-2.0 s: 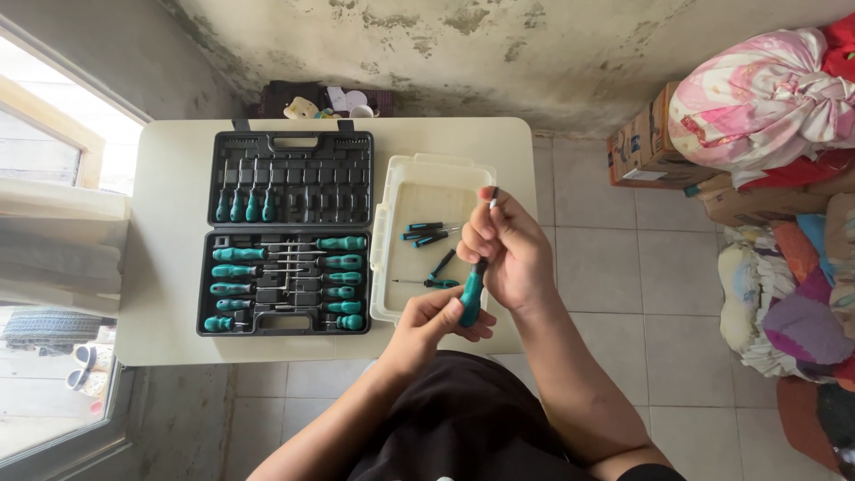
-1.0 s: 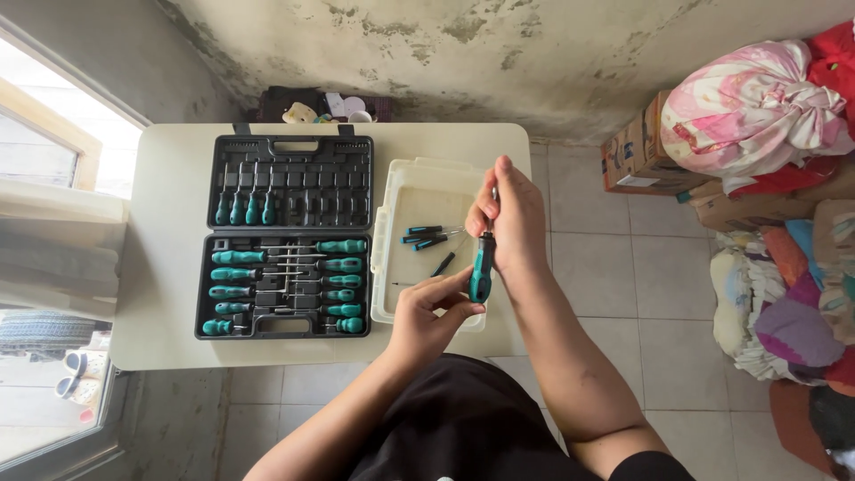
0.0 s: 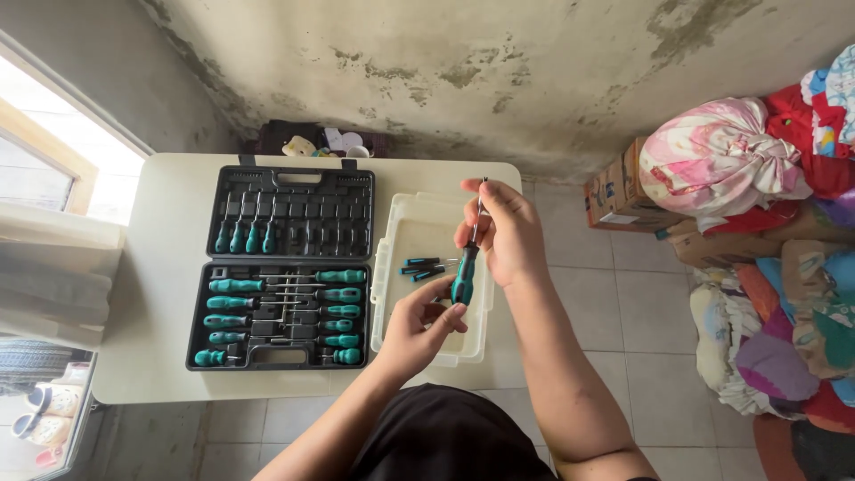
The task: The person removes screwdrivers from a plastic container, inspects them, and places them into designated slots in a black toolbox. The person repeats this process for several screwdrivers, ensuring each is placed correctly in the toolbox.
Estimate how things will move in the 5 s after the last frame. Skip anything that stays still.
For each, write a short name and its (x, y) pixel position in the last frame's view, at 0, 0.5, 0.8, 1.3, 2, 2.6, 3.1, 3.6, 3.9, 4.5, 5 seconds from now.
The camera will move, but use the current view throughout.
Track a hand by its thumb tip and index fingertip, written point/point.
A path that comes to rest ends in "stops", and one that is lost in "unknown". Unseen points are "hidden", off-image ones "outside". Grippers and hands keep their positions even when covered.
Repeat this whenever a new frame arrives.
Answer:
teal-handled screwdriver: (473, 243) (456, 245) (435, 221) (475, 217) (467, 205) (444, 209) (336, 211) (277, 206) (277, 205) (289, 214) (253, 236)
left hand: (463, 307)/(460, 277) (453, 303)/(454, 279) (440, 283)/(440, 261) (460, 289)/(466, 274) (456, 262)/(456, 250) (431, 266)/(442, 259) (320, 265)/(340, 266) (269, 262)/(290, 263) (272, 260)/(293, 260) (276, 256)/(291, 265) (227, 193)/(218, 156)
right hand: (486, 185)/(468, 182) (456, 203)/(446, 192) (425, 229)/(414, 209) (488, 191)/(463, 224) (459, 228)/(450, 193) (429, 241)/(427, 208) (303, 240)/(318, 208) (241, 234)/(255, 205) (239, 233)/(253, 205) (274, 228)/(272, 218) (270, 238)/(262, 261)

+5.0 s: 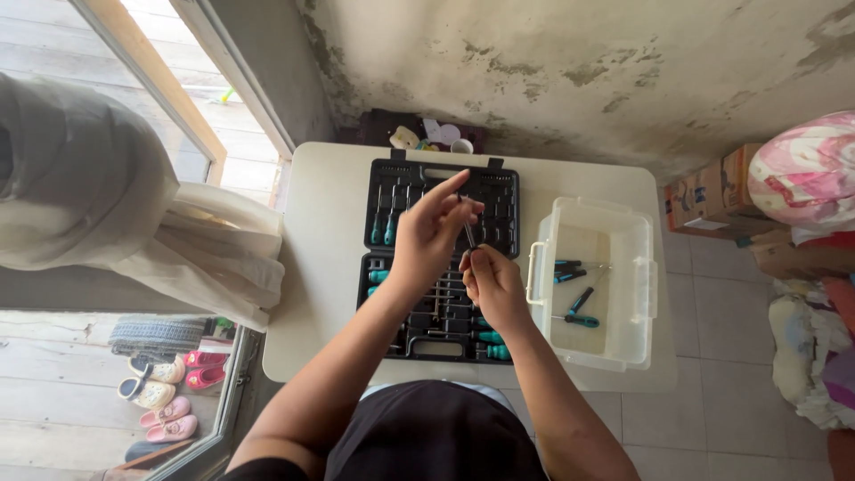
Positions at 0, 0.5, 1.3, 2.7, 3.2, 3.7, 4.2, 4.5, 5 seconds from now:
teal-handled screwdriver: (473, 249) (460, 244) (437, 241) (437, 217) stops
left hand: (467, 208)/(466, 172) (463, 203)/(454, 180) (449, 253)/(443, 246) (441, 239)/(444, 232) (446, 237)/(437, 227) (432, 226)/(440, 196) (435, 230)/(442, 198) (434, 228)/(441, 198) (436, 223)/(440, 199)
right hand: (476, 249)/(459, 270) (452, 264)/(449, 258) (443, 258)/(436, 263) (440, 234)/(437, 230) (438, 222)/(441, 228) (431, 244)/(437, 230) stops

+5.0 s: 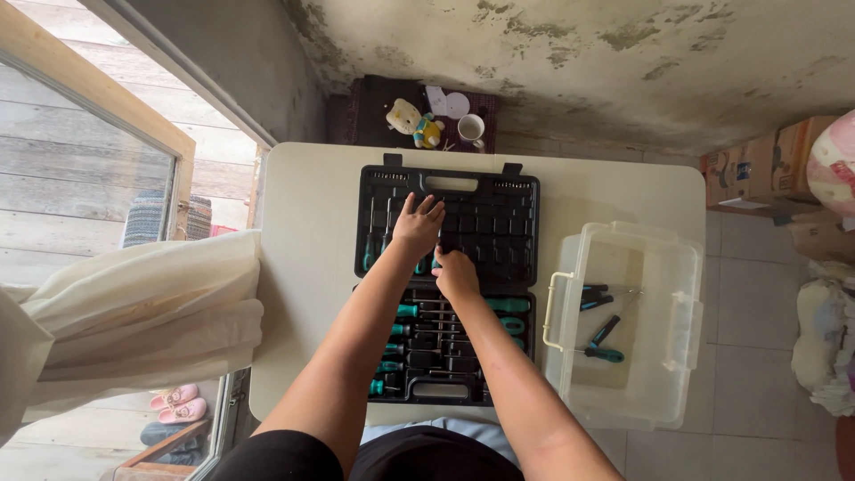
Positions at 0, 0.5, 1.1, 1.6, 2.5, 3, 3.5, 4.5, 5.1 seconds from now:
left hand: (438, 241)/(443, 212) (430, 222)/(442, 210) (432, 227)/(441, 212) (432, 241)/(437, 211) (411, 310)/(400, 273) (406, 351)/(396, 312) (406, 349)/(396, 312) (405, 354)/(395, 317) (449, 342)/(423, 314)
right hand: (433, 270)/(436, 249) (434, 267)/(438, 245) (433, 268)/(437, 241) (429, 270)/(436, 253) (452, 328)/(468, 295) (467, 356)/(486, 323) (464, 359)/(483, 324) (461, 368)/(482, 328) (554, 374)/(579, 328)

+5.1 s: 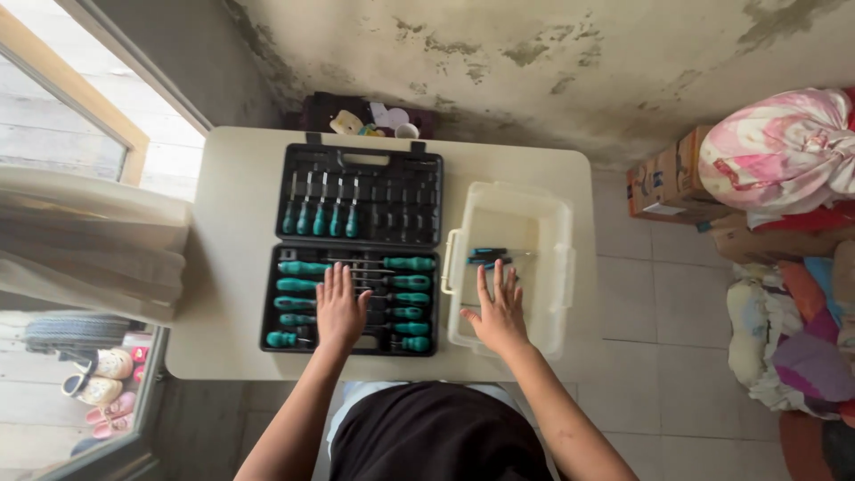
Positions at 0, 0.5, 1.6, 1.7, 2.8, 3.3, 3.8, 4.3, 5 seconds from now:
teal-handled screwdriver: (495, 298) (495, 298) (484, 302) (485, 301) (595, 236) (595, 247) (616, 269) (634, 279) (648, 208)
left hand: (370, 293)/(346, 267) (473, 306)/(454, 273) (471, 307)/(458, 276) (471, 307)/(457, 275) (470, 306)/(457, 273) (516, 250)/(525, 240) (658, 207)/(666, 197) (663, 217)/(644, 210) (644, 248)/(649, 206)
right hand: (461, 312)/(481, 268) (503, 319)/(517, 276) (503, 315)/(506, 297) (505, 316)/(507, 308) (581, 292)/(570, 264) (594, 308)/(577, 280) (599, 328)/(586, 295) (651, 305)/(606, 304) (649, 286)/(609, 252)

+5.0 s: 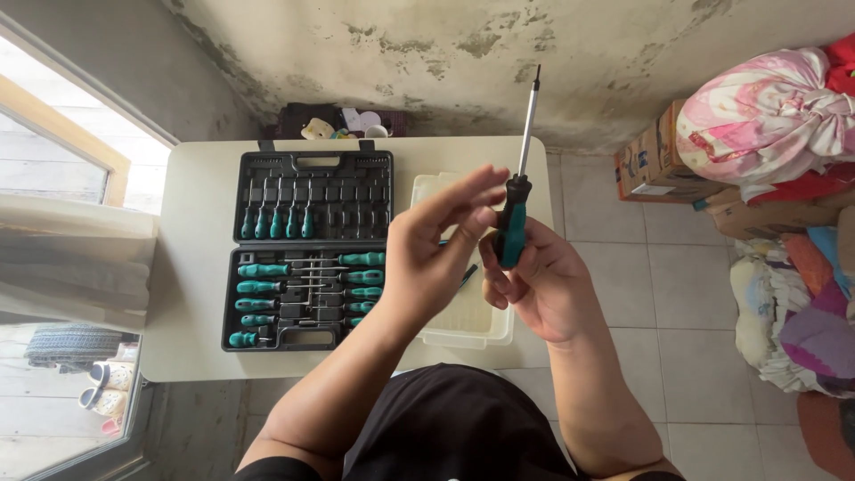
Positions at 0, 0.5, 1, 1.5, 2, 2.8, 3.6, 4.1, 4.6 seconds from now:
teal-handled screwdriver: (521, 174) (518, 185) (522, 191) (529, 159) (513, 145) (482, 153) (518, 184) (523, 198) (495, 187)
left hand: (492, 211)/(490, 168) (496, 230)/(498, 192) (497, 228)/(502, 195) (514, 239)/(504, 184) (504, 239)/(496, 198) (469, 239)/(466, 214) (499, 258)/(501, 234) (504, 268)/(508, 239) (496, 256)/(489, 218)
right hand: (523, 252)/(490, 222) (512, 269)/(491, 238) (506, 275)/(496, 240) (529, 235)/(485, 231) (516, 225)/(494, 250) (480, 233)/(491, 212) (561, 128)/(524, 176) (558, 117)/(533, 135) (533, 127)/(568, 72)

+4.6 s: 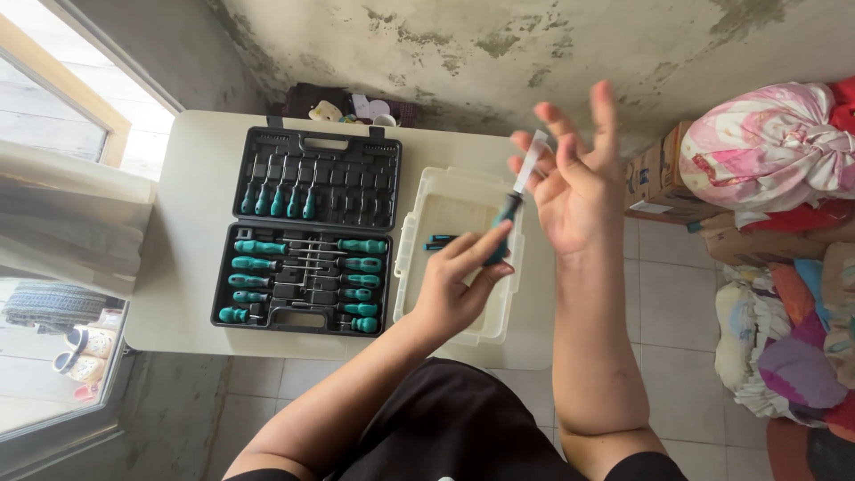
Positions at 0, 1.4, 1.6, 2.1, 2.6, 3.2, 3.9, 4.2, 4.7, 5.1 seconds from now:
teal-handled screwdriver: (516, 195) (519, 175) (509, 177) (438, 171) (332, 174) (214, 229) (216, 219) (252, 203) (335, 194) (362, 209)
left hand: (508, 264)/(507, 225) (459, 238)/(474, 229) (503, 251)/(479, 197) (405, 224)/(400, 198) (288, 243)/(294, 269) (180, 170)/(201, 157) (197, 153)/(204, 151) (215, 140)/(220, 138) (242, 176)/(241, 141) (289, 277)/(273, 247)
right hand: (561, 138)/(601, 86) (513, 181)/(523, 181) (496, 186)/(516, 180) (423, 186)/(430, 160) (358, 159)/(327, 195) (238, 212)/(226, 218) (224, 223)/(221, 216) (278, 207)/(267, 221) (326, 225)/(347, 186) (350, 228)/(354, 209)

